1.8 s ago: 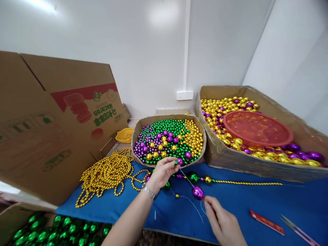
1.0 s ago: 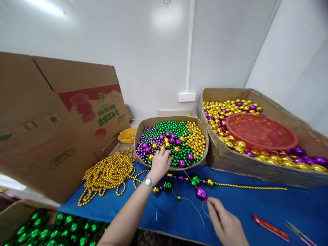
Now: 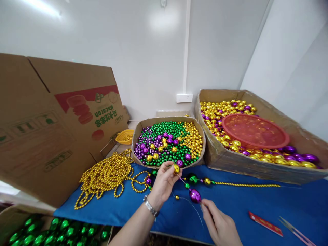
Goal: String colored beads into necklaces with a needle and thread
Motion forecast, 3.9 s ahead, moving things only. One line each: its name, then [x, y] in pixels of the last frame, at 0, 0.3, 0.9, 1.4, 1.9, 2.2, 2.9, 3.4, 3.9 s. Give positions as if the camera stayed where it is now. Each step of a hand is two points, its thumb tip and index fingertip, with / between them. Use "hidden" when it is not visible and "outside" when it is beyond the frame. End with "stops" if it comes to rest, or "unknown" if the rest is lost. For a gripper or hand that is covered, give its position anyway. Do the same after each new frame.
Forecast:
long needle with thread: [185, 183] [184, 183] [189, 187] [188, 186] [199, 184] [200, 185] [196, 184] [193, 186] [192, 187]
medium purple bead: [195, 195] [194, 196] [194, 195] [194, 193] [207, 195] [209, 196] [204, 196] [202, 197] [201, 198]
small green bead: [187, 186] [187, 186] [188, 184] [187, 184] [202, 187] [203, 187] [198, 187] [195, 189] [194, 189]
medium gold bead: [176, 168] [176, 169] [181, 176] [181, 175] [196, 179] [198, 179] [192, 179] [189, 181] [187, 182]
small purple bead: hidden hidden hidden hidden hidden hidden hidden [175, 166] [179, 173]
left hand: [174, 166]/[172, 164] [174, 167]/[172, 164] [184, 178]/[177, 169] [186, 178]/[176, 167] [188, 170]/[185, 163] [166, 154]/[168, 152] [167, 154]/[170, 153] [174, 164]/[175, 162] [177, 170]/[177, 168]
right hand: [204, 207]/[199, 202] [204, 208]/[199, 202] [204, 205]/[198, 201] [202, 203]/[199, 199] [213, 199]/[213, 194] [214, 199]/[213, 194] [209, 199]/[209, 194] [208, 201]/[209, 195] [208, 203]/[209, 196]

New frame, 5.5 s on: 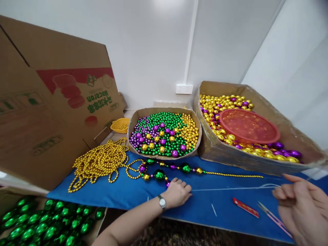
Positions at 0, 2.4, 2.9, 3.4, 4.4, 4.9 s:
long needle with thread: hidden hidden hidden [206, 184] [198, 182] [193, 181]
large green bead: hidden hidden [71, 200] [146, 173] [163, 184] [169, 187]

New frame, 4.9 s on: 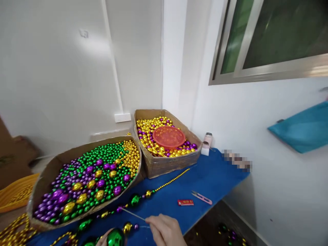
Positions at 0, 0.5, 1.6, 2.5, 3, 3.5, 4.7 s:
long needle with thread: [134, 214] [134, 220] outside outside [134, 222] [141, 201] [138, 217]
large green bead: outside [120, 245] outside outside [130, 225] [148, 209] [143, 221]
right hand: [152, 226]/[146, 223] [153, 232]/[146, 228] outside outside unknown

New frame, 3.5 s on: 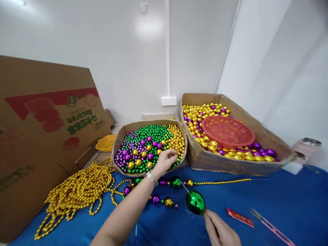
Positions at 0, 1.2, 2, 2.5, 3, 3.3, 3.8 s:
long needle with thread: [186, 189] [181, 200] [185, 200] [193, 191] [238, 181] [274, 173] hidden
large green bead: [195, 202] [186, 209] [190, 208] [195, 215] [178, 212] [171, 211] [159, 206]
small gold bead: hidden [176, 194] [183, 197] [190, 209] [197, 221] [177, 208] [172, 205]
left hand: [178, 157]/[180, 156] [178, 194]/[176, 192] [182, 191]/[182, 195] [188, 186]/[191, 185] [203, 233]/[197, 218] [179, 216]/[172, 205] [168, 179]/[169, 175]
right hand: [207, 219]/[201, 212] [198, 220]/[193, 217] [200, 216]/[198, 215] [199, 198]/[193, 194] [245, 185]/[241, 186] [263, 185]/[264, 191] [236, 193]/[230, 189]

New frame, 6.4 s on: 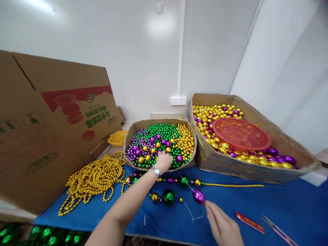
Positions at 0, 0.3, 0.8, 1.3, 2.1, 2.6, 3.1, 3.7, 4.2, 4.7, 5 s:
long needle with thread: [191, 187] [190, 185] [187, 187] [186, 184] [183, 187] [184, 189] [185, 191] [187, 192] [190, 187] stops
small green bead: hidden [175, 163] [175, 174] [189, 186] [185, 189] [184, 189] [186, 190] [188, 192] [192, 191] stops
medium gold bead: hidden hidden hidden hidden [171, 173] [173, 176] [178, 181] [182, 185] [186, 183] stops
left hand: [172, 159]/[174, 162] [175, 162]/[178, 160] [174, 171]/[177, 170] [166, 164]/[167, 160] [166, 166]/[172, 167] [169, 169]/[174, 170] [176, 179]/[177, 174] [182, 185]/[183, 178] [164, 161]/[163, 160] [168, 161]/[166, 156] [166, 163]/[165, 157]
right hand: [209, 210]/[203, 202] [209, 210]/[202, 202] [207, 211]/[200, 202] [206, 209]/[200, 202] [203, 213]/[197, 205] [203, 212]/[197, 203] [204, 209]/[198, 203] [200, 205]/[199, 200] [205, 203]/[204, 199] [204, 203]/[203, 200] [206, 205]/[205, 202]

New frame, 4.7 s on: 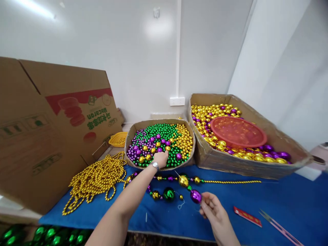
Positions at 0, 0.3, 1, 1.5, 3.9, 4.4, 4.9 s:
long needle with thread: [188, 186] [189, 187] [189, 186] [187, 186] hidden [242, 179] [211, 180]
medium purple bead: [196, 196] [198, 198] [197, 198] [196, 198] [187, 205] stops
small green bead: [190, 188] [191, 189] [190, 189] [189, 189] [194, 209] stops
medium gold bead: [183, 181] [185, 182] [185, 182] [182, 182] [202, 211] stops
small purple bead: hidden hidden [165, 160] [171, 170] [210, 213] stops
left hand: [168, 160]/[166, 155] [166, 162]/[165, 157] [166, 158]/[166, 157] [170, 167]/[172, 167] [85, 239]/[80, 232] unknown

